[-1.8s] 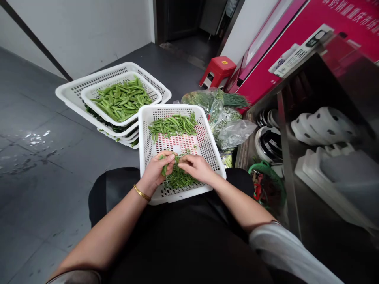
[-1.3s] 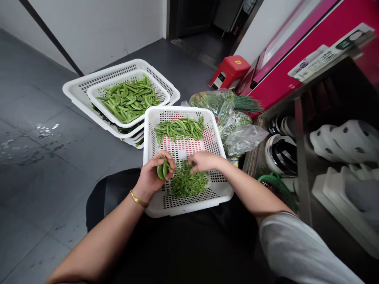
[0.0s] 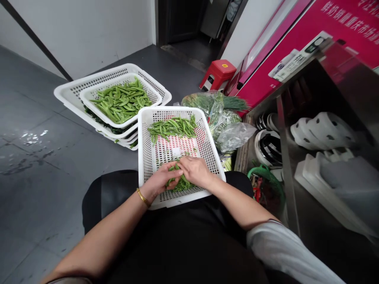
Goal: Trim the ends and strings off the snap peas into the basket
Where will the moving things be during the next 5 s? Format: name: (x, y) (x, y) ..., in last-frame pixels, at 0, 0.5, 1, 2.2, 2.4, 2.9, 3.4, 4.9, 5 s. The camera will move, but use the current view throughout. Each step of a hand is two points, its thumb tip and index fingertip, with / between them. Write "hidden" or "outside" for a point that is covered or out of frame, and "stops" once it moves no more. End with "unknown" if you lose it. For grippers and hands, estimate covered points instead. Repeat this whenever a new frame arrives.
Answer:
handful of snap peas: (172, 175) (164, 160) (158, 164) (170, 178) (170, 178) (160, 160) (169, 169) (166, 164) (166, 164)
left hand: (182, 169)/(178, 170) (175, 159)/(168, 162) (165, 159)/(166, 158) (180, 178)/(178, 183) (181, 178)/(178, 183) (172, 157)/(170, 161) (178, 164)/(178, 162) (178, 164)/(171, 163) (178, 163)/(171, 162)
right hand: (181, 163)/(183, 167) (182, 169)/(182, 168) (194, 174)/(190, 169) (182, 174)/(183, 176) (182, 174)/(184, 178) (196, 165)/(194, 163) (186, 164)/(186, 174) (187, 174)/(186, 170) (185, 173)/(185, 170)

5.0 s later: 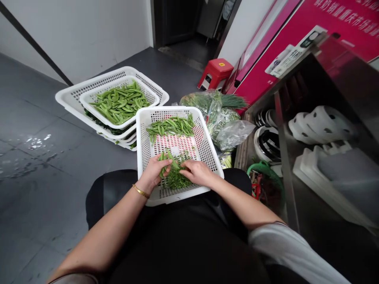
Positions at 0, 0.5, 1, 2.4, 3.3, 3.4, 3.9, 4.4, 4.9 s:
handful of snap peas: (163, 162) (165, 166) (171, 176) (158, 156) (158, 156) (156, 154) (161, 156) (172, 162) (152, 157)
snap pea pod: hidden hidden hidden (174, 149) (165, 155) (163, 154) (175, 156) (177, 160) hidden
left hand: (175, 161)/(168, 160) (175, 170)/(178, 155) (180, 177)/(177, 178) (171, 153)/(169, 157) (171, 157)/(166, 158) (169, 155)/(163, 156) (171, 154)/(167, 154) (180, 166)/(178, 168) (154, 147)/(158, 153)
right hand: (183, 170)/(183, 168) (207, 148)/(204, 152) (181, 179)/(184, 177) (181, 152)/(183, 155) (196, 151)/(197, 157) (206, 148)/(206, 153) (181, 153)/(182, 160) (177, 156)/(180, 159) (180, 146)/(183, 143)

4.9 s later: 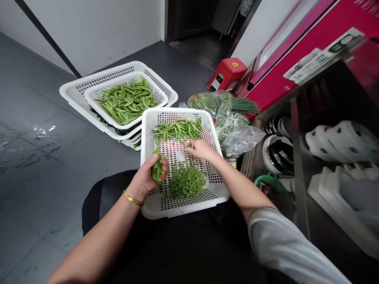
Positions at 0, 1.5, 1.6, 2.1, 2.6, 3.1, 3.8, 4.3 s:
handful of snap peas: (157, 168) (162, 163) (165, 164) (173, 168) (166, 164) (175, 173) (157, 161) (163, 192)
snap pea pod: hidden hidden hidden hidden hidden hidden (181, 145) (178, 183)
left hand: (161, 157)/(164, 163) (176, 166)/(172, 164) (177, 167)/(174, 165) (184, 172)/(181, 167) (180, 171)/(175, 168) (184, 186)/(181, 169) (172, 161)/(170, 158) (177, 193)/(177, 189)
right hand: (187, 153)/(189, 149) (209, 159)/(209, 160) (202, 165)/(201, 159) (193, 159)/(194, 168) (190, 169)/(192, 175) (185, 172)/(185, 165) (181, 153)/(184, 155) (182, 180)/(187, 185)

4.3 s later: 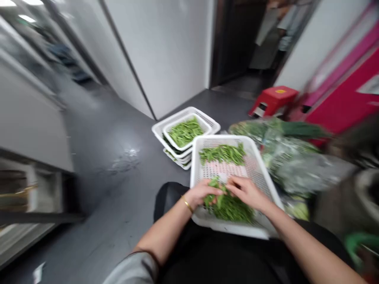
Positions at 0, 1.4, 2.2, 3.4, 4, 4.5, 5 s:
small bunch of snap peas: hidden hidden hidden (229, 196) (230, 206) (203, 163) (209, 176)
left hand: (223, 194)/(223, 193) (228, 203)/(226, 202) (199, 112)/(198, 116) (236, 188)/(236, 191) (236, 207)/(231, 208) (203, 159)/(205, 159) (218, 171)/(217, 175)
right hand: (227, 186)/(231, 192) (224, 194)/(228, 196) (233, 200)/(238, 199) (234, 193)/(234, 201) (234, 200)/(237, 203) (235, 189)/(238, 184) (223, 168)/(224, 174)

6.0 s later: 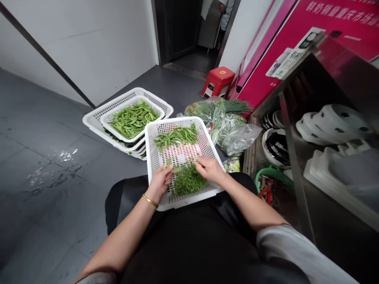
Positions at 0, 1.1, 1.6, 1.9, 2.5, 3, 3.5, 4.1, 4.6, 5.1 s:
small bunch of snap peas: (166, 168) (151, 163) (164, 164) (166, 165) (173, 179) (167, 168) (163, 166) (163, 162) (167, 173) (174, 179)
left hand: (177, 167)/(174, 172) (152, 154)/(154, 157) (174, 163)/(174, 165) (176, 164)/(176, 167) (178, 167)/(179, 171) (179, 168)/(175, 171) (173, 162)/(171, 166) (172, 161)/(171, 164) (176, 165)/(174, 170) (179, 176)/(179, 178)
right hand: (195, 165)/(197, 170) (190, 176)/(193, 175) (179, 147)/(180, 150) (180, 172)/(181, 177) (181, 167)/(183, 169) (182, 170)/(184, 172) (179, 169)/(180, 174) (184, 144)/(182, 143) (181, 174)/(181, 174) (196, 160)/(195, 156)

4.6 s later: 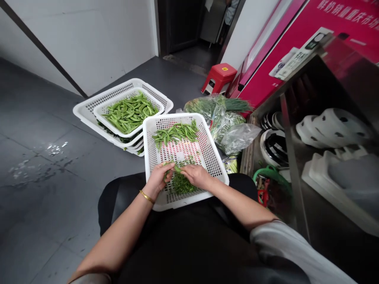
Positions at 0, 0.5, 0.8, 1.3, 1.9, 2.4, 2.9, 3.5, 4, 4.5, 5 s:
small bunch of snap peas: (166, 171) (173, 178) (177, 182) (153, 165) (166, 164) (164, 167) (171, 172) (173, 181) (162, 169) (166, 167) (164, 170)
snap pea pod: hidden hidden hidden hidden (181, 152) (172, 164) hidden hidden hidden hidden hidden
snap pea pod: hidden hidden hidden hidden hidden hidden hidden hidden hidden (178, 150) (172, 159)
left hand: (176, 164)/(174, 168) (179, 175)/(179, 177) (186, 187)/(183, 190) (156, 155)/(159, 153) (176, 162)/(175, 165) (176, 164)/(172, 165) (180, 175)/(180, 174) (184, 181)/(182, 187) (168, 159)/(164, 160) (176, 161)/(175, 164) (171, 160)/(172, 162)
right hand: (181, 173)/(180, 173) (198, 159)/(196, 154) (182, 184)/(188, 186) (187, 168)/(191, 164) (182, 158)/(185, 159) (190, 179)/(188, 171) (197, 157)/(195, 162) (180, 175)/(181, 180) (175, 145)/(178, 146) (182, 149)/(181, 150) (178, 169)/(179, 169)

